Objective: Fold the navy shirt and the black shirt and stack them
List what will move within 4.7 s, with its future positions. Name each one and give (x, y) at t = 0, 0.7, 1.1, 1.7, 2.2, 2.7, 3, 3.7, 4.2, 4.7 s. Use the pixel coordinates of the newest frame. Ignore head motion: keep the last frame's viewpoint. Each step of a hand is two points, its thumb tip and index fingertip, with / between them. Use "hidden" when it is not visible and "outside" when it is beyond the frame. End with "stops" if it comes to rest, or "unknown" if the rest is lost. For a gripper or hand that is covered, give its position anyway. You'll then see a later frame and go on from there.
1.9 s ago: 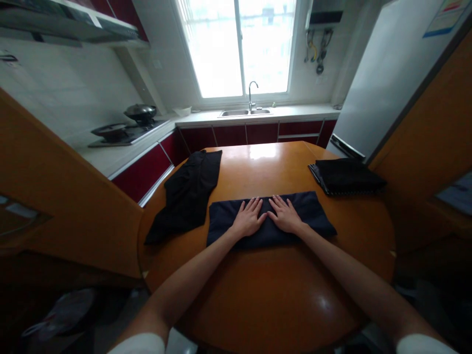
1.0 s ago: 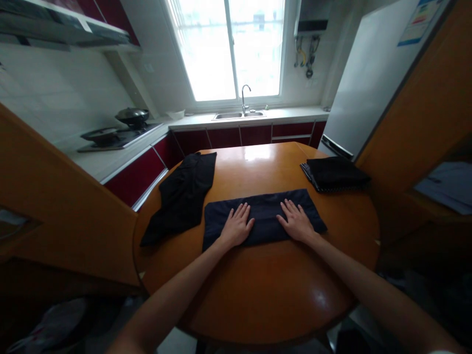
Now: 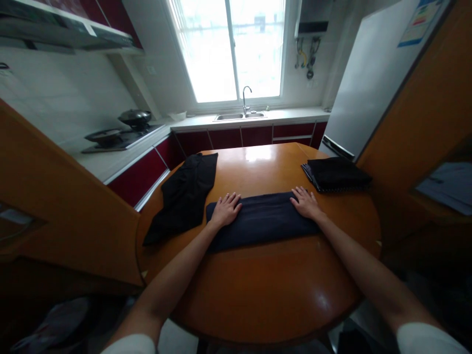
left hand: (241, 205)/(240, 196) (264, 207)/(267, 197) (265, 206)/(267, 197) unknown
right hand: (291, 198)/(292, 190) (266, 207)/(265, 197) (274, 203)/(275, 194) (273, 203)/(273, 194) (276, 202)/(278, 193) (296, 197)/(300, 190) (293, 206)/(294, 195) (323, 227)/(307, 220) (329, 202)/(328, 203) (296, 190)/(300, 193)

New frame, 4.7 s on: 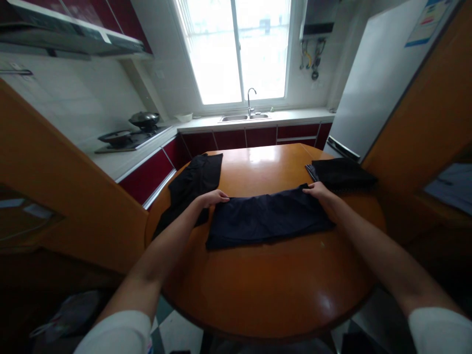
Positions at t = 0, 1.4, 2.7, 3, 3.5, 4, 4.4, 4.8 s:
navy shirt: (268, 216) (269, 213) (266, 211) (254, 219) (250, 220) (246, 213) (240, 219) (242, 221)
left hand: (236, 201)/(229, 202) (263, 218)/(261, 204) (283, 222)/(279, 202) (256, 193)/(255, 187) (253, 207)/(255, 196) (234, 203)/(231, 190) (221, 216)/(219, 202) (244, 204)/(248, 193)
right hand: (300, 190)/(304, 193) (280, 218)/(280, 204) (304, 195)/(302, 191) (262, 201)/(259, 193) (259, 207)/(253, 205) (260, 184)/(256, 185) (249, 191)/(250, 194) (249, 194)/(250, 194)

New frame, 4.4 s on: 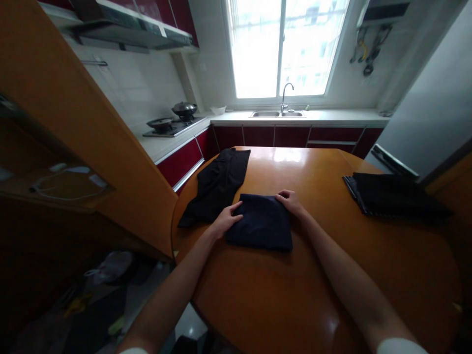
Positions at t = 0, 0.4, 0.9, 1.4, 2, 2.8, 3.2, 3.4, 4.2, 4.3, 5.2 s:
left hand: (243, 216)/(242, 201) (270, 210)/(276, 199) (236, 223)/(232, 226) (231, 226)/(229, 230) (268, 218)/(265, 203) (263, 213)/(264, 200) (255, 207)/(252, 196) (254, 207)/(253, 196) (257, 212)/(256, 200) (255, 211)/(254, 199) (248, 203)/(246, 194)
right hand: (275, 195)/(275, 198) (275, 198)/(275, 198) (274, 198)/(275, 200) (274, 199)/(275, 198) (277, 197)/(277, 193) (267, 212)/(267, 200) (283, 200)/(285, 195) (287, 198)/(286, 189) (273, 207)/(271, 198) (277, 202)/(275, 196) (282, 199)/(281, 190)

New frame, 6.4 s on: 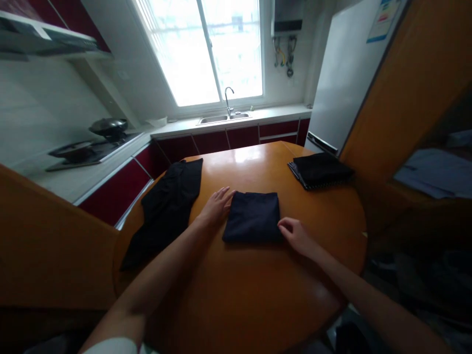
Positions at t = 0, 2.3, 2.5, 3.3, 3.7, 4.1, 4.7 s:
navy shirt: (253, 217) (324, 167) (322, 155) (320, 166) (318, 171) stops
left hand: (229, 203)/(234, 191) (298, 170)/(294, 165) (297, 157)/(296, 151) (305, 159)/(300, 153) (317, 163)/(315, 160) (305, 157)/(304, 156) (273, 170)/(277, 165)

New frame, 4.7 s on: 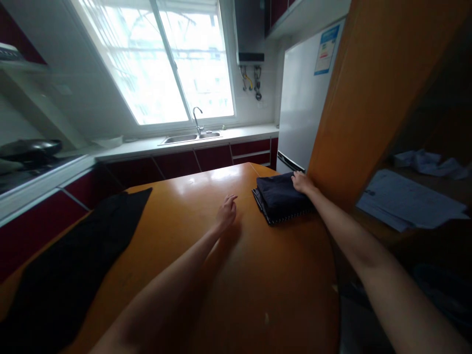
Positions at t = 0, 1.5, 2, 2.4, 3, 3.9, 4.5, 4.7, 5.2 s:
black shirt with striped sleeves: (74, 263) (74, 263) (74, 263) (74, 263) (72, 281) (77, 274) (137, 249) (146, 244) (139, 266)
left hand: (233, 203)/(238, 196) (193, 250)/(197, 237) (179, 247)/(183, 241) (148, 263)/(152, 257) (84, 295)/(100, 277) (36, 273)/(37, 269) (176, 257)/(178, 243) (155, 265)/(146, 248) (187, 302)/(201, 290)
right hand: (291, 176)/(293, 175) (203, 251)/(203, 239) (208, 251)/(209, 240) (209, 251)/(210, 240) (209, 251)/(209, 241) (207, 251)/(205, 243) (209, 240)/(208, 233) (206, 241)/(205, 237) (214, 231)/(214, 229)

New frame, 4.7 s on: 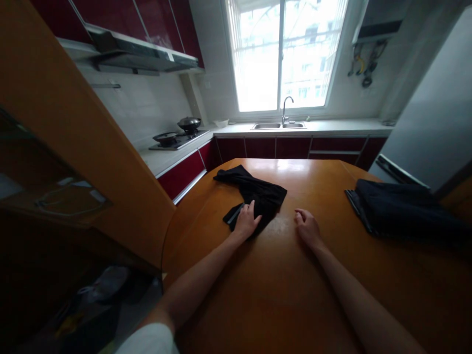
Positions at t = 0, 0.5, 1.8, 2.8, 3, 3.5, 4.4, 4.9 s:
black shirt with striped sleeves: (254, 197) (262, 208) (288, 220) (270, 259) (276, 257) (286, 255) stops
left hand: (259, 213)/(255, 200) (290, 249)/(301, 248) (246, 210)/(254, 202) (258, 210)/(261, 207) (258, 209)/(262, 207) (266, 209)/(265, 209) (305, 206)/(302, 207) (299, 189)/(297, 184)
right hand: (298, 214)/(294, 210) (309, 208)/(304, 208) (352, 221)/(350, 212) (277, 203)/(276, 197) (302, 190)/(300, 190) (327, 204)/(328, 198) (319, 208)/(318, 203) (320, 208)/(318, 203)

